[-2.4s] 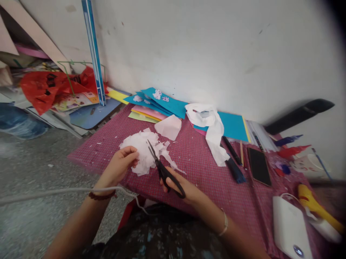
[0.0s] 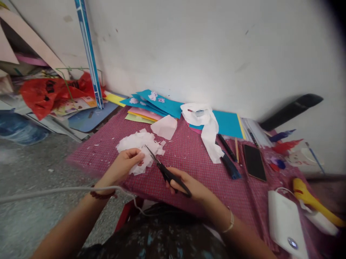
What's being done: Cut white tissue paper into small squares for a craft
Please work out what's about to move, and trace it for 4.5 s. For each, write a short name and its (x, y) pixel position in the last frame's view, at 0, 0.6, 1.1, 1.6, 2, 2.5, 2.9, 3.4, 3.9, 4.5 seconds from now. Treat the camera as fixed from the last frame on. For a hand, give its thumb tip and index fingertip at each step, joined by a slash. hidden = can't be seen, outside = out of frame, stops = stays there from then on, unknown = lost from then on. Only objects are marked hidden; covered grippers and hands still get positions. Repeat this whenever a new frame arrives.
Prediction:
black-handled scissors: (164, 170) (163, 168) (159, 166) (160, 171) (157, 168) (175, 160) (194, 149) (199, 148) (189, 149) (201, 151)
left hand: (146, 155)/(142, 161) (136, 147)/(135, 142) (143, 150)/(140, 147) (134, 150)/(132, 151) (142, 152)/(138, 156) (129, 141)/(126, 131) (170, 188)/(174, 191) (169, 182)/(171, 183) (162, 176)/(161, 175) (173, 185)/(174, 183)
right hand: (170, 183)/(161, 175) (166, 178)/(161, 174) (158, 174)/(157, 172) (160, 183)/(157, 174) (157, 178)/(156, 172) (187, 167)/(169, 170) (202, 156)/(188, 157) (200, 151)/(194, 156) (183, 155)/(184, 154) (195, 153)/(195, 156)

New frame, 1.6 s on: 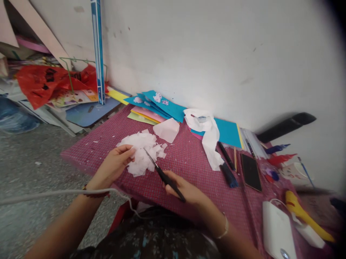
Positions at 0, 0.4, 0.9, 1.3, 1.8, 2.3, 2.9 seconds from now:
black-handled scissors: (162, 175) (160, 171) (178, 165) (197, 155) (201, 154) (191, 154) (203, 157)
left hand: (138, 151)/(135, 152) (146, 154)/(141, 158) (133, 141)/(131, 130) (170, 193)/(173, 196) (169, 186)/(171, 187) (162, 179)/(161, 178) (173, 190)/(174, 188)
right hand: (163, 187)/(158, 178) (159, 182)/(157, 175) (191, 173)/(171, 174) (205, 163)/(190, 162) (203, 158)/(196, 161) (185, 160)/(186, 159) (197, 159)/(197, 162)

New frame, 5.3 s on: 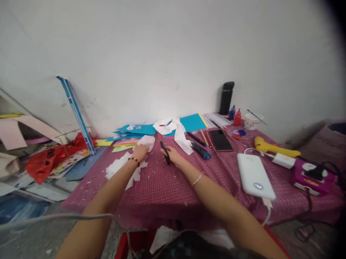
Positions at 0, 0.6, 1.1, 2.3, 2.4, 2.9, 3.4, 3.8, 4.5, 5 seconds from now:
black-handled scissors: (165, 151) (163, 158) hidden hidden hidden hidden hidden hidden (151, 184) (151, 184)
white tissue sheet: (146, 142) (140, 144) (161, 156) (164, 162) (164, 162) (164, 161) (165, 159) (163, 158) (165, 148) (156, 155)
left hand: (148, 151)/(150, 151) (134, 148)/(137, 141) (152, 158)/(154, 150) (156, 160)/(154, 157) (156, 160)/(154, 158) (156, 159)/(156, 155) (157, 159)/(156, 155) (155, 158)/(155, 154) (147, 151)/(156, 153) (155, 158)/(155, 154)
right hand: (158, 149)/(162, 151) (167, 158)/(166, 154) unknown

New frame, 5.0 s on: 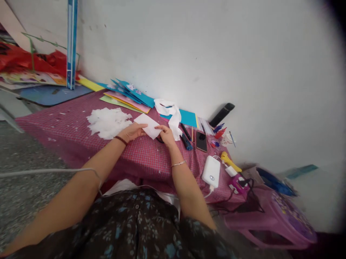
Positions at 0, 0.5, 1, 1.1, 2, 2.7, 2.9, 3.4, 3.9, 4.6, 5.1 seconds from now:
white tissue sheet: (148, 125) (148, 140) (154, 125) (152, 125) (152, 128) (151, 127) (150, 126) (148, 127) (148, 127) (149, 123) (151, 131)
left hand: (148, 126)/(150, 123) (150, 136)/(151, 134) (148, 126)/(145, 124) (146, 123)/(143, 122) (147, 123)/(146, 122) (142, 125)/(138, 124) (141, 123)/(139, 121) (139, 120)/(137, 120) (144, 124)/(142, 123) (150, 127)/(151, 123) (151, 133)/(152, 129)
right hand: (159, 132)/(156, 128) (157, 127)/(156, 125) (162, 128)/(165, 122) (161, 129)/(163, 123) (157, 128)/(158, 128) (161, 130)/(163, 130) (162, 131)/(164, 132) (163, 133)/(162, 133) (162, 133)/(158, 131) (154, 128)/(152, 130) (164, 123)/(161, 127)

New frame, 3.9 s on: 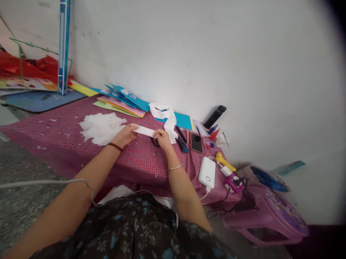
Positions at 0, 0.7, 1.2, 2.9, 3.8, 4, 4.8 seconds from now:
left hand: (139, 128)/(137, 127) (145, 131)/(146, 127) (147, 137)/(148, 133) (146, 134)/(145, 132) (139, 126)/(140, 125) (140, 126)/(141, 126) (144, 129)/(143, 128)
right hand: (157, 137)/(154, 135) (149, 131)/(147, 134) (159, 126)/(156, 130) (152, 132)/(154, 135) (158, 131)/(161, 133) (159, 131)/(162, 133) (159, 133)/(159, 131)

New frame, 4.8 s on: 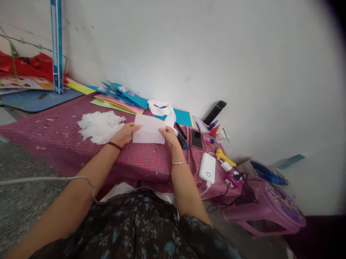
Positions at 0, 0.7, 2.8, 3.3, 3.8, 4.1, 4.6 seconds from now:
left hand: (143, 126)/(142, 125) (143, 127)/(143, 125) (139, 128)/(140, 126) (141, 128)/(140, 122) (139, 134)/(143, 124) (140, 132)/(141, 122) (141, 130)/(138, 128)

